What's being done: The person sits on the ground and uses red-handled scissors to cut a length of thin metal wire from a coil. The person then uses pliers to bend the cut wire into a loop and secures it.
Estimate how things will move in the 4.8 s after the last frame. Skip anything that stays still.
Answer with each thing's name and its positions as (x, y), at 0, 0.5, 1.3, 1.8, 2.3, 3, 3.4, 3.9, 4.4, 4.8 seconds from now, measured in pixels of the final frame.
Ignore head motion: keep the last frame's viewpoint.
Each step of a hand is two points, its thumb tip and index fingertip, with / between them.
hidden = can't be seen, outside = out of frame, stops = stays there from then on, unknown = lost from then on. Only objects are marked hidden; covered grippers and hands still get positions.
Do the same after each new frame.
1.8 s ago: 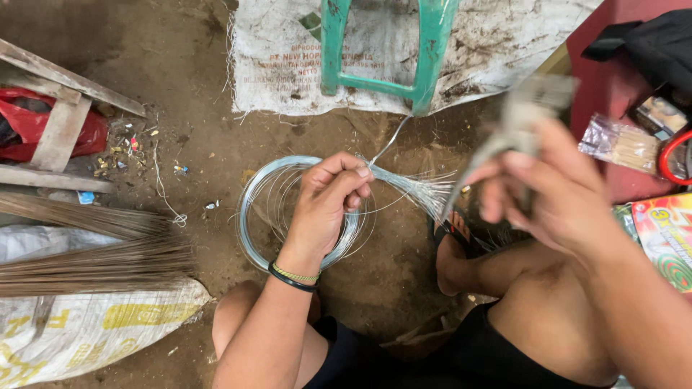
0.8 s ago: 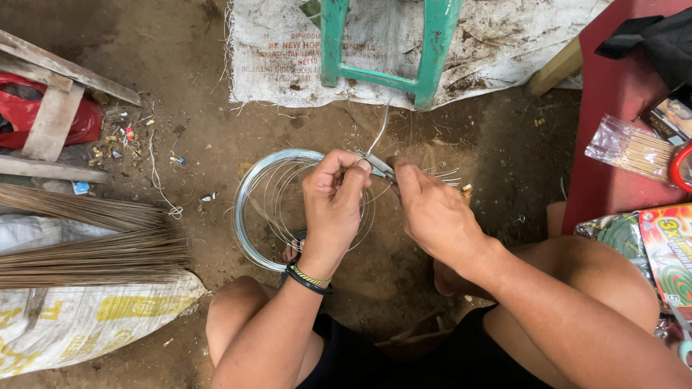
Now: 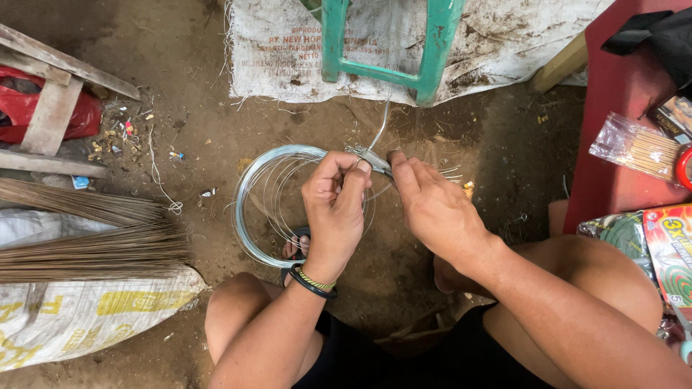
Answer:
metal pliers: (381, 165) (382, 171) (394, 179) (395, 180) (392, 180) (395, 194) (390, 199) (399, 203) (403, 208) (400, 211)
length of thin wire: (383, 128) (380, 131) (415, 128) (466, 120) (460, 113) (483, 126) (441, 157) (411, 152) (426, 156) (429, 158)
left hand: (363, 163)/(364, 171) (363, 168)/(362, 175) (377, 178)/(378, 188) (375, 179)/(371, 176) (374, 177)/(368, 176) (364, 198)/(381, 210) (362, 205)/(366, 215) (378, 210)/(379, 218) (384, 219)/(381, 225) (387, 221)/(382, 229)
right hand: (413, 194)/(399, 153) (407, 198)/(400, 171) (402, 200)/(406, 180) (404, 201)/(409, 172) (408, 200)/(409, 174) (413, 200)/(408, 181) (413, 193)/(404, 176) (401, 214)/(404, 191) (402, 219)/(407, 193) (404, 211)/(403, 188)

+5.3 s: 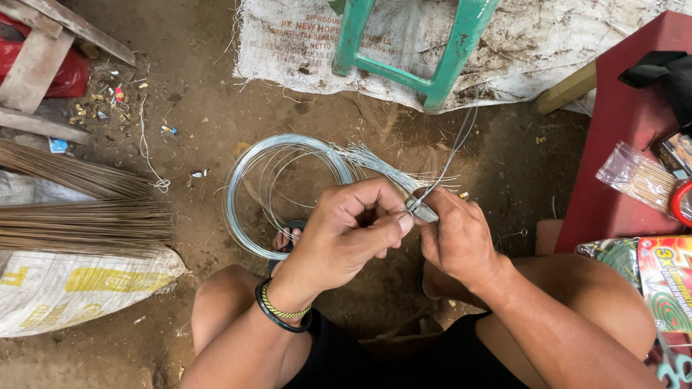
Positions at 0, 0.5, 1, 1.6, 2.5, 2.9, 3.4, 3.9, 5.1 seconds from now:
metal pliers: (423, 210) (415, 202) (413, 200) (401, 191) (667, 160) (642, 179) (670, 198) stops
length of thin wire: (449, 160) (433, 157) (425, 149) (402, 148) (350, 128) (368, 142) (403, 186) (422, 186) (438, 189)
left hand: (410, 222)/(398, 227) (396, 210)/(388, 212) (392, 203)/(382, 202) (382, 193)/(373, 197) (299, 158)/(300, 163) (314, 171)/(314, 175) (388, 191)/(379, 198) (416, 187)/(413, 179) (428, 201)/(424, 200)
right hand: (416, 211)/(428, 194) (412, 210)/(423, 196) (407, 217)/(419, 202) (401, 206)/(415, 197) (644, 180)/(665, 179) (626, 195)/(661, 199) (470, 194)/(480, 175) (414, 196)/(411, 189) (447, 173)/(447, 182)

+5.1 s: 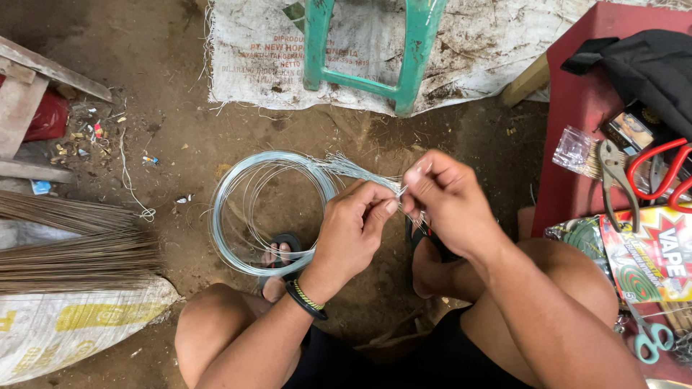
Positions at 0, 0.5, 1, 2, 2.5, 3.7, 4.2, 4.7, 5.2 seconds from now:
red-handled scissors: (665, 169) (665, 169) (665, 169) (665, 169) (665, 169) (685, 148) (668, 167) (575, 155) (379, 222)
length of thin wire: (403, 189) (443, 163) (335, 164) (305, 183) (293, 209) (321, 145) (344, 161) (343, 168) (349, 188)
left hand: (394, 201)/(391, 201) (384, 200)/(385, 201) (281, 141)/(284, 133) (289, 148)/(290, 137) (266, 142)/(266, 134) (323, 158)/(324, 152) (344, 168)/(347, 167) (340, 173)/(343, 173) (344, 195)/(346, 197)
right hand: (411, 173)/(412, 182) (509, 118)/(504, 129) (421, 204)/(422, 210) (345, 268)/(357, 271) (351, 317)/(362, 318) (653, 143)/(679, 139) (647, 167)/(679, 156) (546, 155)/(558, 133) (377, 239)/(381, 230)

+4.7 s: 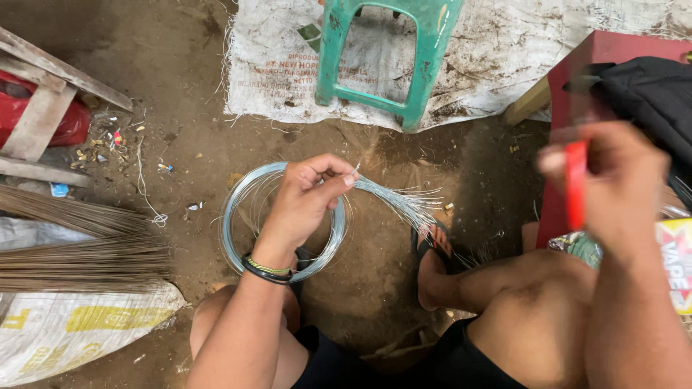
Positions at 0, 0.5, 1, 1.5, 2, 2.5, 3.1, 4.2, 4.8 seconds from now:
red-handled scissors: (576, 162) (391, 222) (397, 224) (397, 225) (407, 236) (436, 208) (681, 166) (666, 170) (666, 170)
length of thin wire: (356, 173) (361, 192) (374, 205) (373, 207) (377, 220) (350, 188) (325, 168) (342, 173) (336, 166)
left hand: (353, 178)/(356, 178) (356, 199)/(358, 201) (371, 209)/(371, 211) (368, 213)/(369, 213) (373, 225)/(397, 192) (357, 195)/(360, 157) (324, 159)/(316, 130) (335, 180)/(335, 155) (335, 168)/(331, 156)
right hand: (550, 167)/(562, 146) (386, 242)/(390, 235) (388, 244)/(392, 232) (386, 248)/(397, 234) (401, 256)/(404, 238) (425, 221)/(442, 202) (663, 178)/(687, 175) outside (646, 202)/(656, 181)

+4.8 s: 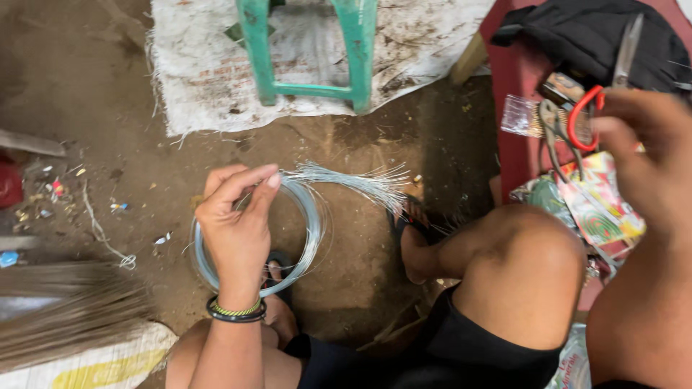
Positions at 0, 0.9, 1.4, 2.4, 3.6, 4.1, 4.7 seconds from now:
length of thin wire: (277, 175) (242, 161) (237, 166) (321, 182) (347, 149) (341, 164) (341, 176)
small wire loop: hidden hidden hidden (286, 146) (284, 153) (317, 164) (329, 170)
left hand: (277, 178)/(269, 167) (244, 171)/(233, 155) (240, 174)/(232, 162) (302, 167)/(296, 160) (290, 175)/(282, 153) (326, 184)/(309, 153) (335, 190)/(325, 176)
right hand: (592, 136)/(598, 113) (309, 174)/(301, 165) (279, 115)/(275, 112) (329, 208)/(333, 187) (371, 158)/(354, 144) (365, 170)/(348, 161) (360, 179)/(344, 171)

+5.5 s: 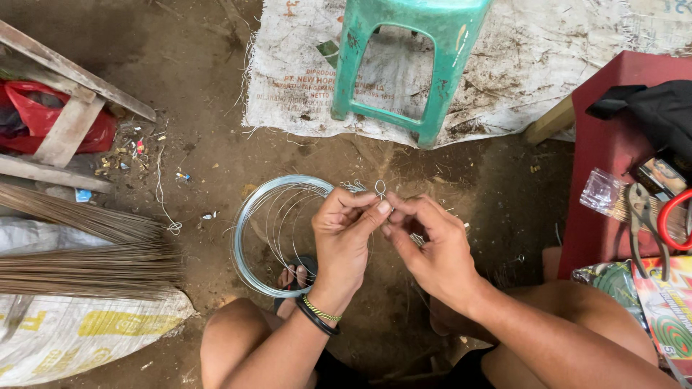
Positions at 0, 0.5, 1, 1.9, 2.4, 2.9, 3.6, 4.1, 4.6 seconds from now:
length of thin wire: (389, 207) (388, 202) (393, 202) (397, 223) (404, 218) (409, 221) (403, 222) (399, 221) (435, 300)
small wire loop: (381, 188) (383, 196) (380, 184) (376, 210) (378, 208) (375, 208) (381, 217) (384, 215) (396, 211)
left hand: (383, 206)/(371, 205) (378, 206)/(370, 210) (382, 224)/(385, 204) (387, 222)/(377, 202) (388, 215)/(376, 200) (387, 215)/(383, 193) (395, 222)/(394, 224) (387, 218)/(389, 221) (392, 222)/(390, 207)
right hand: (391, 229)/(386, 197) (392, 210)/(392, 199) (400, 205)/(396, 188) (406, 225)/(400, 213) (402, 219)/(423, 192) (400, 222)/(413, 192) (407, 226)/(413, 199) (405, 224)/(404, 216) (414, 213)/(413, 215)

